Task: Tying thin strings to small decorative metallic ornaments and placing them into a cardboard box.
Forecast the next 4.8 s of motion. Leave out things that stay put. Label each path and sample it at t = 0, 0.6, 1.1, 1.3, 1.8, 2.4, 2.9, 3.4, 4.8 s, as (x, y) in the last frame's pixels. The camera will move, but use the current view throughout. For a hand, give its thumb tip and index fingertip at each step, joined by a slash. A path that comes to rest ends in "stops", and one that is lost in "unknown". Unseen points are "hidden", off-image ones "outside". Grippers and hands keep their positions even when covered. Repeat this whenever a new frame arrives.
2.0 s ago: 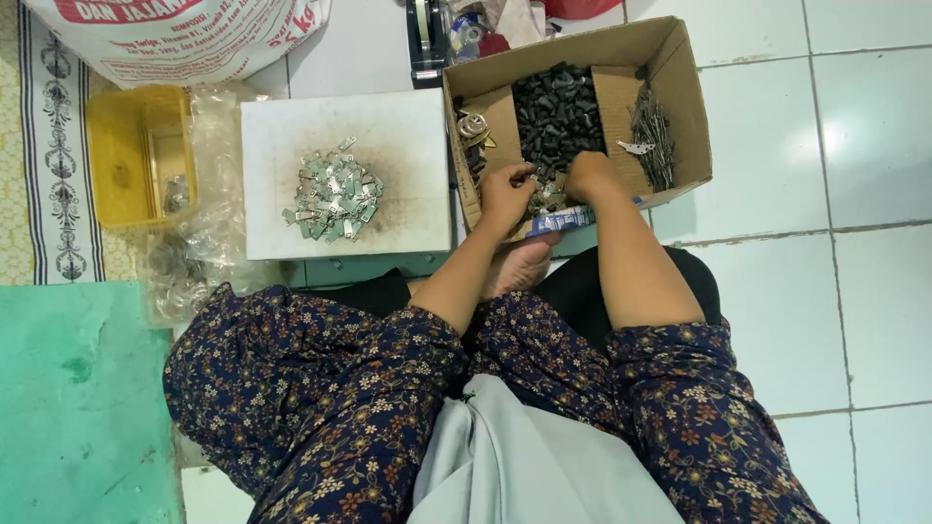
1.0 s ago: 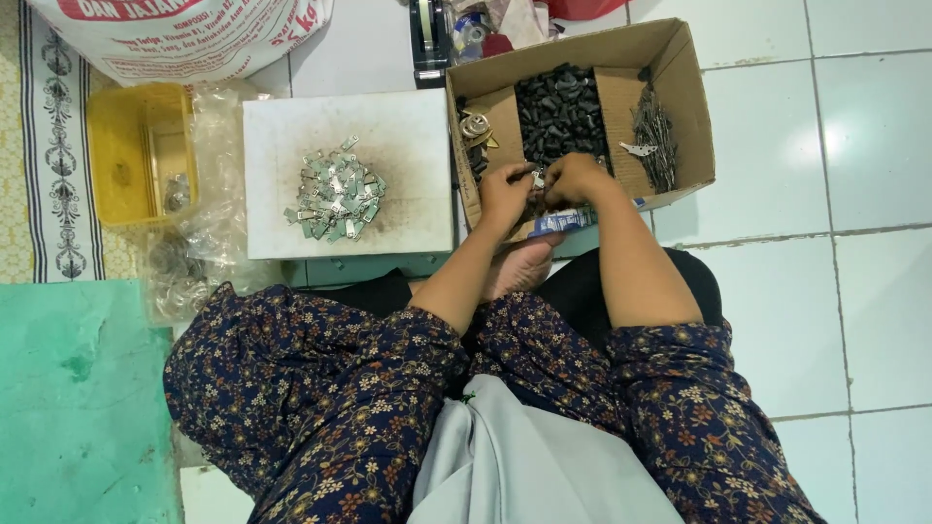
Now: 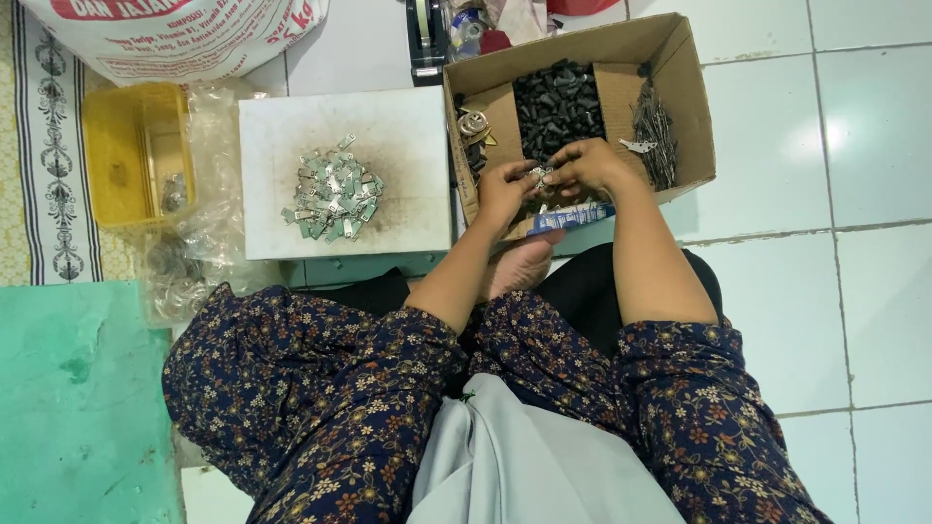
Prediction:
bunch of small silver metal ornaments: (542, 178) (541, 180) (542, 172) (549, 170) (490, 190) (306, 200) hidden hidden hidden
left hand: (539, 173)/(533, 159) (543, 173)/(534, 160) (542, 172)/(537, 155) (538, 173)/(533, 157) (490, 195)/(477, 177) (299, 197)/(290, 186) (275, 195)/(273, 182) (494, 197)/(496, 187) (517, 185)/(517, 188)
right hand: (544, 184)/(551, 167) (548, 186)/(557, 168) (552, 177)/(555, 162) (560, 159)/(560, 148) (490, 181)/(497, 166) (305, 205)/(306, 186) (465, 178)/(460, 162) (558, 207)/(557, 197) (551, 182)/(551, 184)

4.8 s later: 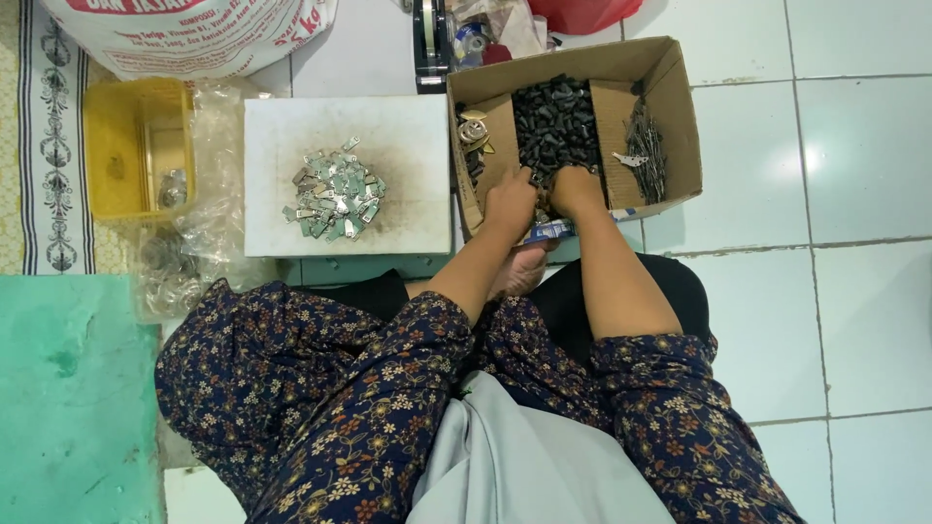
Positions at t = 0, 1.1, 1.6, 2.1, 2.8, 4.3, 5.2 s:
bunch of small silver metal ornaments: hidden (536, 191) (547, 180) (546, 182) (495, 192) hidden hidden
left hand: (525, 194)/(525, 197) (530, 191)/(526, 191) (535, 179)/(538, 167) (542, 179)/(537, 167) (486, 193)/(481, 181) (526, 184)/(533, 177) (545, 223)/(538, 199)
right hand: (560, 192)/(559, 193) (542, 189)/(539, 181) (556, 176)/(557, 172) (551, 181)/(553, 173) (498, 195)/(504, 178) (583, 201)/(579, 188) (584, 194)/(582, 196)

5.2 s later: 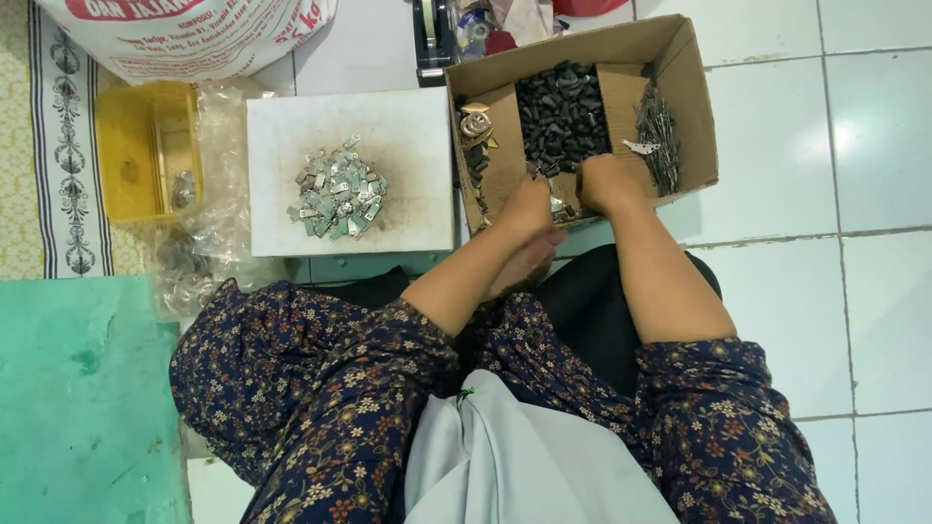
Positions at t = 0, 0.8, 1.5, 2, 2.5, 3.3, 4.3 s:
bunch of small silver metal ornaments: hidden hidden hidden (549, 194) (555, 183) (553, 177) (553, 159)
left hand: (548, 220)/(541, 195) (532, 195)/(538, 192) (534, 201)/(541, 190) (537, 205)/(541, 198) (552, 176)/(548, 167) (548, 169)/(548, 162) (550, 157)/(544, 144)
right hand: (589, 189)/(587, 190) (588, 184)/(590, 189) (562, 200)/(554, 188) (565, 201)/(560, 200) (563, 189)/(562, 178) (562, 172)/(567, 167) (561, 156)/(563, 153)

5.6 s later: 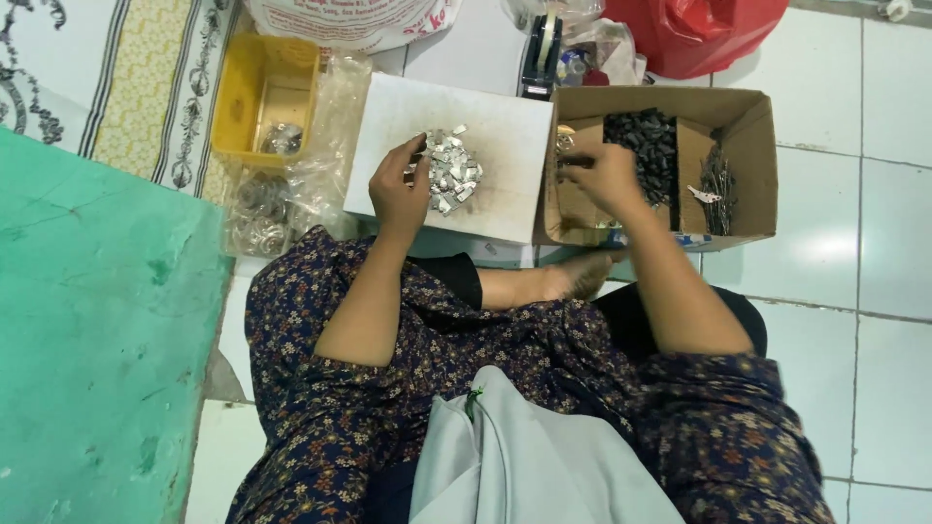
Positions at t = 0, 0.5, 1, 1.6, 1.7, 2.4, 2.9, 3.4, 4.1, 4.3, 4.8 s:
left hand: (423, 160)/(421, 136) (613, 205)/(615, 198) (627, 254)/(616, 235) (598, 227)/(595, 220) (597, 228)/(595, 221) (604, 229)/(602, 213) (587, 215)/(589, 220) (598, 218)/(598, 216) (602, 214)/(606, 211) (623, 213)/(626, 199) (634, 190)/(633, 183)
right hand: (566, 169)/(566, 152) (654, 237)/(661, 229) (652, 238)/(659, 225) (628, 220)/(627, 214) (627, 219)/(627, 214) (612, 207)/(611, 196) (611, 215)/(609, 212) (611, 217)/(611, 218) (618, 225)/(617, 218) (638, 216)/(636, 209) (639, 201)/(629, 193)

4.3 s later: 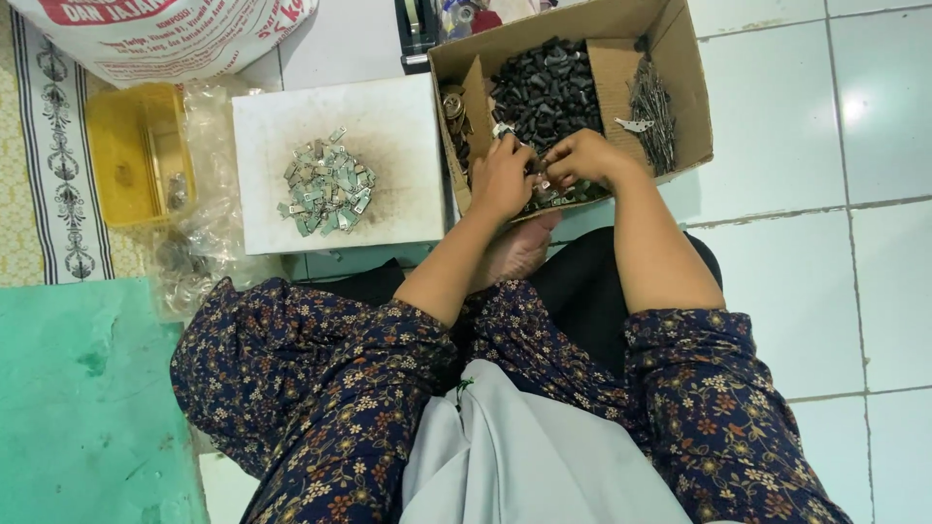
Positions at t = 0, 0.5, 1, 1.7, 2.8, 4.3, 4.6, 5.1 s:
bunch of small silver metal ornaments: (539, 175) (536, 156) (535, 157) (534, 158) (498, 173) hidden hidden hidden
left hand: (533, 177)/(533, 161) (535, 150)/(534, 141) (531, 144)/(532, 132) (509, 143)/(513, 143) (489, 168)/(482, 164) (540, 169)/(553, 159) (518, 176)/(524, 172) (499, 166)/(505, 165)
right hand: (549, 176)/(549, 167) (546, 160)/(537, 152) (537, 170)/(540, 149) (546, 148)/(545, 143) (507, 175)/(499, 148) (564, 181)/(557, 175) (561, 186)/(562, 175) (530, 168)/(524, 165)

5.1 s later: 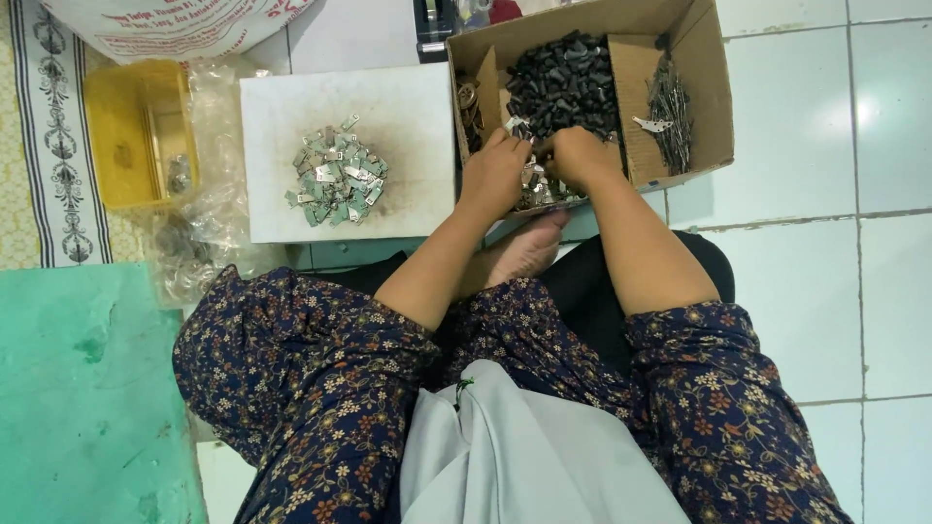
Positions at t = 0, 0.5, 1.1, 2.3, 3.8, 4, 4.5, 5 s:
bunch of small silver metal ornaments: hidden hidden hidden hidden (561, 177) (567, 166) (566, 153) (505, 162)
left hand: (516, 161)/(522, 160) (504, 146)/(518, 142) (505, 147)/(521, 145) (541, 157)/(537, 165) (559, 176)/(557, 168) (561, 161)/(562, 157) (554, 150)/(553, 147) (493, 157)/(490, 150)
right hand: (547, 164)/(540, 160) (540, 169)/(519, 152) (546, 181)/(541, 170) (576, 173)/(555, 153) (569, 184)/(567, 174) (578, 167)/(576, 154) (573, 133)/(567, 142) (511, 143)/(514, 150)

